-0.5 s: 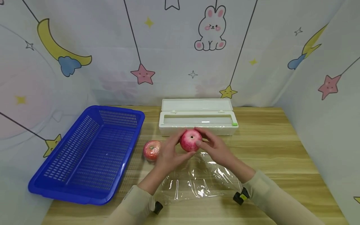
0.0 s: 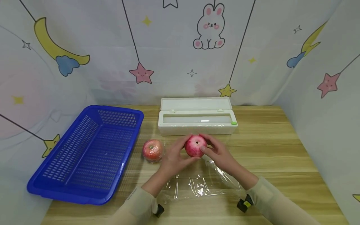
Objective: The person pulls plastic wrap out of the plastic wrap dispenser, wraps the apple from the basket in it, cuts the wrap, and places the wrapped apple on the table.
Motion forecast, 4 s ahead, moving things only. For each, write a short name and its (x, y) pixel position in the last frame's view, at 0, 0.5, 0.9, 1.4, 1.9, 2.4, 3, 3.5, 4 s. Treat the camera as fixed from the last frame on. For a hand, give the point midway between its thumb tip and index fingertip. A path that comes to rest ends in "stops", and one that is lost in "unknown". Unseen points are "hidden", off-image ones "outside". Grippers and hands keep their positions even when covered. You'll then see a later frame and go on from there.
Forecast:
pinkish-red apple: (196, 146) (200, 154) stops
left hand: (192, 146) (196, 152) (197, 154) (196, 153) (195, 154) (193, 154) (179, 181) (171, 195) (170, 194)
right hand: (196, 140) (200, 148) (201, 150) (200, 150) (199, 150) (201, 150) (212, 176) (219, 191) (223, 192)

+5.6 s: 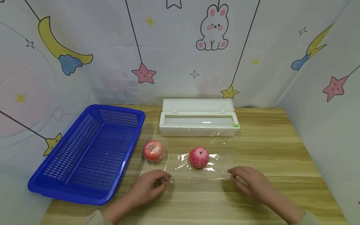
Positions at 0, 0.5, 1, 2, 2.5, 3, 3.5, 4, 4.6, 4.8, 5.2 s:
pinkish-red apple: (199, 157) (199, 157) (199, 157) (200, 156) (200, 157) (199, 156) (201, 153) (201, 151) (200, 148) stops
clear plastic wrap sheet: (199, 165) (199, 155) (199, 152) (206, 152) (204, 150) (200, 145) (201, 144) (201, 142) (200, 140) stops
left hand: (165, 182) (166, 159) (165, 152) (195, 155) (198, 156) (197, 155) (196, 152) (196, 151) (196, 147) stops
right hand: (229, 177) (225, 158) (222, 151) (219, 149) (209, 151) (200, 156) (201, 153) (201, 150) (200, 147) stops

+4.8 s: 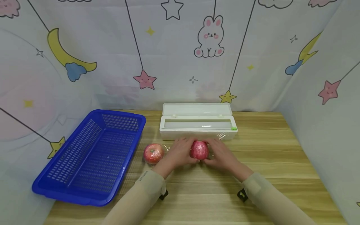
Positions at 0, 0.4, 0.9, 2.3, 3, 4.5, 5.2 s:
pinkish-red apple: (199, 151) (200, 150) (199, 147) (199, 141) (199, 139) (199, 131) (198, 128)
clear plastic wrap sheet: (199, 142) (200, 142) (199, 139) (198, 134) (199, 134) (199, 129) (198, 126)
left hand: (195, 149) (195, 147) (196, 145) (195, 137) (193, 138) (196, 131) (197, 127)
right hand: (199, 150) (198, 148) (198, 146) (196, 141) (195, 139) (198, 131) (199, 130)

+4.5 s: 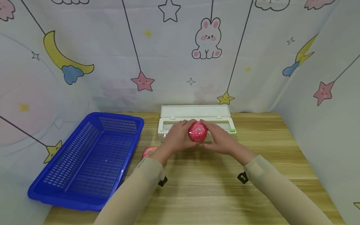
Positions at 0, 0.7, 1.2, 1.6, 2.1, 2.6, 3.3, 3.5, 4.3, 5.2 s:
pinkish-red apple: (197, 133) (197, 129) (197, 128) (198, 128) (199, 127) (198, 126) (199, 123) (199, 121) (200, 105) (203, 90)
clear plastic wrap sheet: (197, 130) (197, 127) (197, 126) (198, 126) (199, 125) (198, 124) (199, 123) (199, 121) (199, 114) (201, 106)
left hand: (195, 133) (195, 128) (195, 128) (193, 127) (191, 126) (191, 126) (192, 124) (192, 121) (192, 107) (195, 92)
right hand: (197, 132) (198, 132) (198, 129) (198, 128) (198, 127) (198, 127) (199, 123) (199, 121) (199, 107) (203, 92)

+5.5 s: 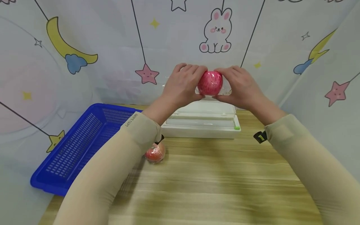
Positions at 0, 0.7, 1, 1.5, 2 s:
pinkish-red apple: (210, 83) (213, 76) (214, 74) (217, 69) (223, 82)
clear plastic wrap sheet: (206, 100) (207, 96) (208, 95) (209, 92) (213, 104)
left hand: (202, 85) (204, 79) (204, 75) (207, 70) (211, 83)
right hand: (211, 86) (214, 79) (216, 76) (219, 71) (225, 83)

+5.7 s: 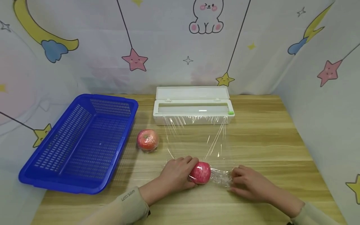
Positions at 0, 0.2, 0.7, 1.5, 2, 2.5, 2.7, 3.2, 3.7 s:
pinkish-red apple: (200, 173) (200, 172) (199, 170) (200, 165) (200, 159) (199, 153) (199, 151) (199, 150) (198, 148)
clear plastic wrap sheet: (197, 147) (197, 147) (196, 142) (196, 139) (196, 137) (196, 135) (196, 134) stops
left hand: (193, 173) (194, 172) (193, 170) (195, 166) (196, 158) (195, 152) (195, 149) (193, 149) (193, 148)
right hand: (228, 187) (227, 178) (198, 168) (198, 160) (200, 150) (200, 154) (199, 152) (198, 149) (197, 146)

